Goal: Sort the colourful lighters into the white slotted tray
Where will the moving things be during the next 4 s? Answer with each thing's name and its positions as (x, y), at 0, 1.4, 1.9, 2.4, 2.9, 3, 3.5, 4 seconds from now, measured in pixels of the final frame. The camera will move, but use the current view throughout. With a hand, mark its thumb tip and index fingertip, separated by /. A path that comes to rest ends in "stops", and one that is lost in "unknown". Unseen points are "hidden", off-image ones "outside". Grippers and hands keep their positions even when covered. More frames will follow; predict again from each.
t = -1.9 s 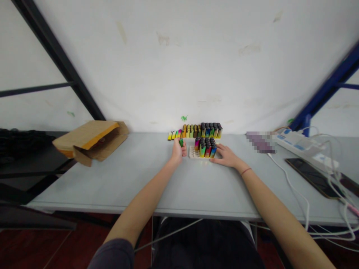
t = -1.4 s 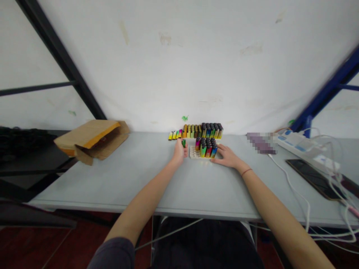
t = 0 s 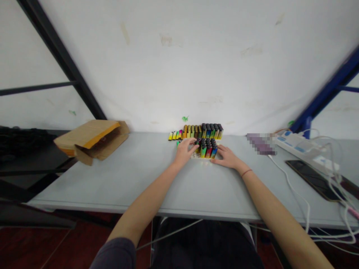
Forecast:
green and yellow lighter: (178, 145) (173, 144) (179, 143) (176, 142) (174, 140) (175, 141) (181, 141) (196, 147)
left hand: (198, 146)/(198, 141) (170, 136)/(175, 140) (176, 133)/(180, 142) (172, 136)/(178, 142) (171, 133)/(176, 140) (171, 136)/(176, 141) (178, 133)/(183, 141) (198, 145)/(198, 144)

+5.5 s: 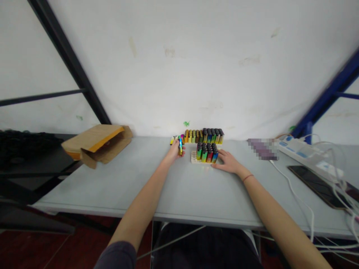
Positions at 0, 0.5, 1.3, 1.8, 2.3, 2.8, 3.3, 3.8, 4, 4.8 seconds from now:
blue and yellow lighter: (181, 147) (180, 147) (182, 148) (180, 148) (189, 150) (198, 152) (199, 154) stops
gold and yellow lighter: (172, 140) (172, 140) (172, 140) (172, 140) (172, 140) (172, 140) (172, 140) (172, 140) (173, 143) (183, 142)

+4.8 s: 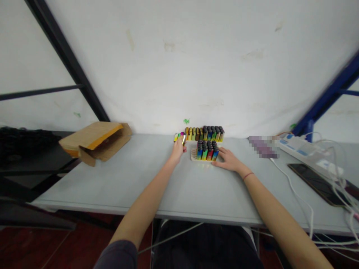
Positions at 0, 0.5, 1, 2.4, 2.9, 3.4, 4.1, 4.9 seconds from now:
gold and yellow lighter: (183, 140) (187, 147) (185, 146) (184, 143) (189, 145) (193, 147) stops
left hand: (181, 137)/(184, 141) (185, 135)/(189, 143) (183, 137)/(185, 148) (186, 138)/(187, 142) (192, 143)/(193, 141) (193, 146)/(196, 141) (183, 140)/(183, 137) (183, 138)/(180, 137)

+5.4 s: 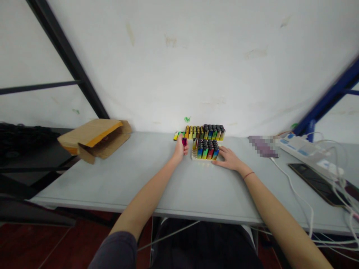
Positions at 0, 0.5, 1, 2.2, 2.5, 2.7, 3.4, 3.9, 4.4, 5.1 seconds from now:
magenta and yellow lighter: (185, 142) (184, 143) (182, 143) (190, 140) (193, 144) stops
silver and yellow lighter: (176, 136) (176, 136) (176, 136) (176, 136) (176, 136) (176, 136) (176, 136) (174, 143) (176, 138) (183, 143)
left hand: (182, 132)/(186, 142) (182, 136)/(184, 144) (180, 135)/(184, 144) (192, 138)/(192, 137) (195, 144)/(196, 141) (195, 144)/(195, 140) (177, 143)/(178, 136) (177, 145)/(172, 144) (181, 138)/(178, 138) (182, 135)/(183, 145)

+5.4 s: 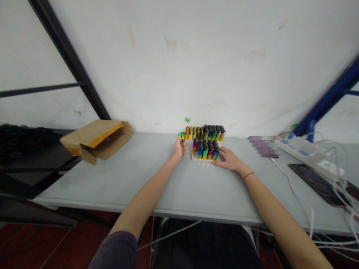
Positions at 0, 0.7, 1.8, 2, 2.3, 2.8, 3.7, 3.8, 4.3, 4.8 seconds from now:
silver and yellow lighter: (182, 143) (182, 143) (194, 146) stops
green and yellow lighter: (180, 135) (180, 135) (180, 135) (180, 135) (180, 135) (179, 138) (183, 143) stops
left hand: (181, 136)/(183, 145) (180, 137)/(183, 144) (195, 147)/(194, 143) (195, 146)/(193, 143) (189, 141)/(191, 139) (179, 142)/(178, 142) (182, 133)/(185, 137) (183, 132)/(185, 137) (184, 136)/(189, 144) (184, 138)/(186, 145)

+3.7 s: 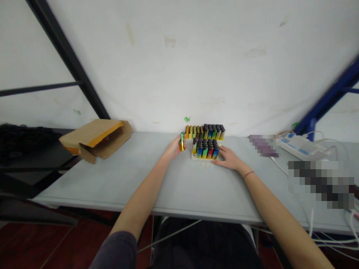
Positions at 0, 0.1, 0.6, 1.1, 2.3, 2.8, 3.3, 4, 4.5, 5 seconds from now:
green and yellow lighter: (182, 143) (183, 142) (185, 144) (184, 144) (190, 143) (194, 149) stops
green and yellow lighter: (183, 135) (183, 135) (183, 135) (183, 135) (183, 135) (183, 135) (183, 135) (178, 141) (179, 141) (180, 142)
left hand: (182, 132)/(185, 137) (182, 132)/(185, 136) (184, 135)/(188, 143) (184, 138)/(186, 145) (194, 140)/(193, 139) (196, 150)/(196, 145) (180, 143)/(182, 138) (178, 144)/(178, 141) unknown

